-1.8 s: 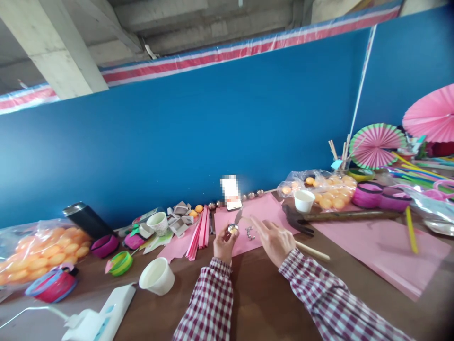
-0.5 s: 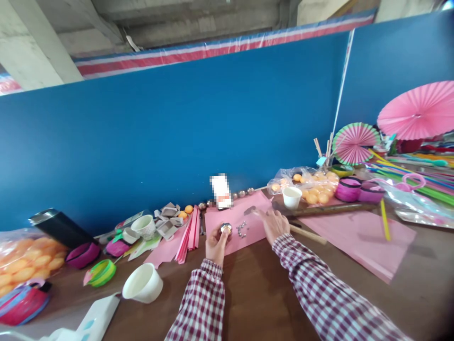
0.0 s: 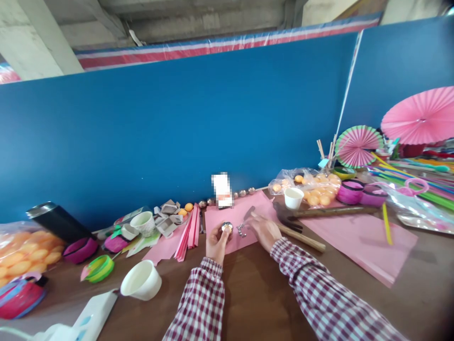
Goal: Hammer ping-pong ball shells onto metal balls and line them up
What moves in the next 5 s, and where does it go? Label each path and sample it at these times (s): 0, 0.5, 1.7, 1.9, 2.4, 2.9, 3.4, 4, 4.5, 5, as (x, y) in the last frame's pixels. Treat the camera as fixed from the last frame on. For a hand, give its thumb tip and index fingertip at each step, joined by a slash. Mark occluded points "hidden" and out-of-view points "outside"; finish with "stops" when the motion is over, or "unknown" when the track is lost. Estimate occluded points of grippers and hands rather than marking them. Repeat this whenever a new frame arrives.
left hand: (228, 228)/(225, 222) (234, 232)/(230, 223) (238, 234)/(230, 220) (238, 234)/(231, 220) (238, 234)/(232, 221) (239, 235)/(234, 225) stops
right hand: (253, 224)/(246, 224) (250, 227)/(248, 229) (244, 225)/(245, 230) (246, 222)/(246, 227) (242, 227)/(242, 228) (240, 231)/(241, 233) stops

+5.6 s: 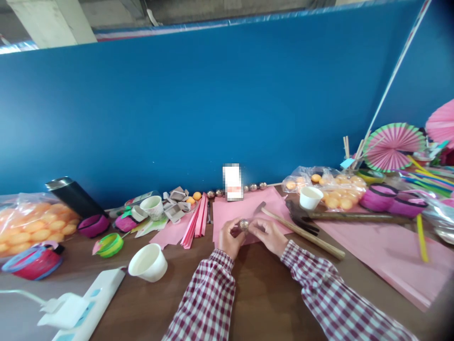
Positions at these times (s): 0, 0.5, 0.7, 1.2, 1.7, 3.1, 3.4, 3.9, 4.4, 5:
left hand: (248, 232)/(242, 218) (248, 231)/(242, 218) (248, 232)/(242, 218) (248, 232)/(242, 218) (247, 232)/(243, 218) (249, 232)/(243, 217) (245, 226)/(243, 219) (243, 224)/(243, 218) (246, 226)/(244, 218) (233, 218)/(234, 212)
right hand: (250, 228)/(250, 232) (250, 227)/(250, 232) (250, 227)/(250, 231) (250, 227)/(250, 231) (250, 228)/(250, 233) (250, 226)/(246, 221) (249, 227)/(245, 220) (249, 228)/(246, 216) (249, 230)/(246, 217) (256, 229)/(254, 228)

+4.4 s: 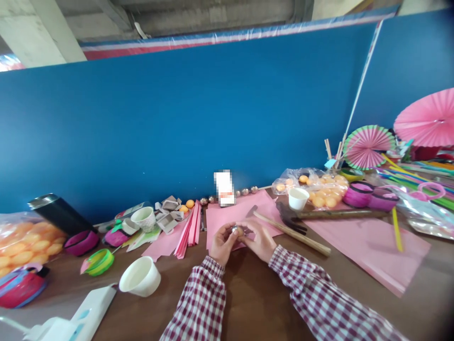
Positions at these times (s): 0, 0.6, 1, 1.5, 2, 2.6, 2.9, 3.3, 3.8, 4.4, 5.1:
metal ball with ping-pong shell: (238, 231) (229, 227) (231, 228) (233, 228) (234, 229) stops
left hand: (237, 231)/(236, 224) (225, 224)/(227, 218) (228, 225)/(229, 219) (231, 227)/(230, 220) (234, 228)/(232, 220) (236, 231)/(235, 221) (236, 231)/(235, 222) (236, 231)/(235, 222) (236, 231)/(235, 222) (237, 231)/(236, 222) (240, 232)/(237, 222)
right hand: (241, 235)/(237, 222) (248, 233)/(247, 232) (249, 231)/(248, 236) (249, 223)/(249, 229) (245, 226)/(244, 227) (243, 230)/(242, 233) (242, 230)/(241, 233) (243, 230)/(241, 234) (243, 231)/(242, 234) (243, 231)/(242, 235) (243, 229)/(245, 232)

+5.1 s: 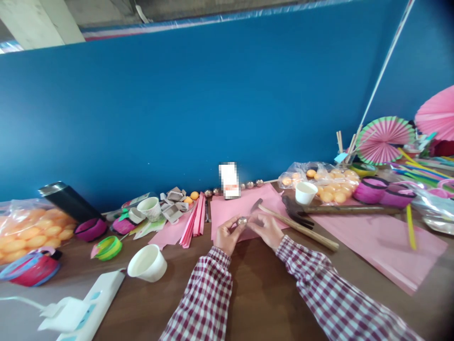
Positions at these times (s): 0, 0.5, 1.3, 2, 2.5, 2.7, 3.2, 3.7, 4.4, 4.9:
metal ball with ping-pong shell: (242, 222) (241, 223) (234, 218) (232, 218) (233, 219) (232, 219) (232, 219) (234, 222) (232, 221) (231, 218)
small wooden-handled hammer: (295, 225) (295, 225) (297, 227) (281, 223) (281, 227) (277, 228) (280, 229) (282, 231) (281, 230) (298, 223)
left hand: (245, 224)/(242, 214) (242, 223)/(240, 216) (240, 223)/(232, 210) (237, 221)/(230, 212) (238, 223)/(232, 212) (236, 221)/(233, 212) (236, 222)/(231, 212) (239, 225)/(233, 213) (238, 225)/(231, 212) (238, 221)/(229, 212)
right hand: (248, 221)/(249, 224) (245, 225)/(244, 219) (274, 214)/(266, 209) (259, 218)/(252, 207) (258, 220)/(249, 206) (256, 222)/(247, 209) (259, 220)/(250, 205) (260, 221)/(250, 205) (258, 220)/(250, 205) (274, 210)/(268, 205)

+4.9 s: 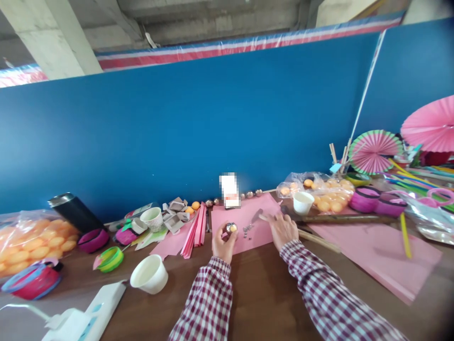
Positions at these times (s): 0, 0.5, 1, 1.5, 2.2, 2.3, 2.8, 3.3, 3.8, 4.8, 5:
metal ball with ping-pong shell: (231, 227) (232, 228) (238, 227) (242, 229) (242, 229) (242, 229) (242, 230) stops
left hand: (238, 231)/(230, 222) (239, 230)/(231, 222) (238, 230)/(234, 221) (242, 233)/(239, 221) (244, 234)/(241, 224) (244, 234)/(241, 224) (244, 235)/(241, 224) (245, 236)/(241, 224) (245, 236)/(243, 224) stops
right hand: (274, 220)/(267, 214) (251, 236)/(249, 237) (253, 235)/(252, 237) (251, 228)/(250, 231) (249, 231)/(248, 233) (248, 231)/(248, 234) (249, 232)/(246, 235) (249, 233)/(249, 238) (249, 234)/(250, 238) (247, 235)/(245, 230) (247, 234)/(245, 230)

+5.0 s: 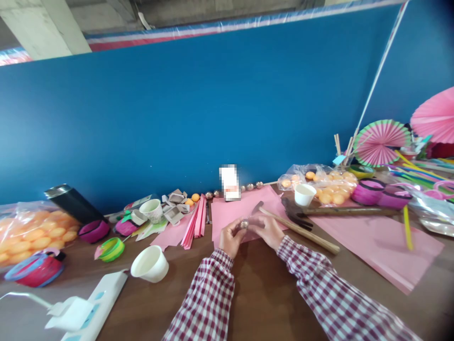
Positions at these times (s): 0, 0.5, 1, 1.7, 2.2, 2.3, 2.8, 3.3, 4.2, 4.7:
metal ball with ping-pong shell: (244, 224) (242, 223) (242, 224) (243, 223) (243, 224) (243, 224) (228, 219) (231, 220) stops
small wooden-handled hammer: (296, 227) (296, 227) (296, 227) (296, 227) (296, 227) (296, 227) (297, 228) (281, 227) (280, 231) (279, 230)
left hand: (247, 228)/(245, 217) (243, 224)/(241, 216) (242, 223)/(242, 217) (241, 222)/(240, 218) (240, 222)/(241, 216) (240, 222)/(241, 215) (235, 221)/(225, 211) (236, 223)/(228, 213) (237, 224)/(231, 213) (237, 225)/(231, 214)
right hand: (247, 226)/(245, 222) (248, 225)/(244, 218) (247, 226)/(244, 218) (246, 228)/(243, 217) (247, 230)/(242, 218) (247, 229)/(242, 217) (279, 216)/(273, 215) (260, 221)/(253, 210) (261, 223)/(250, 208) (260, 223)/(249, 208)

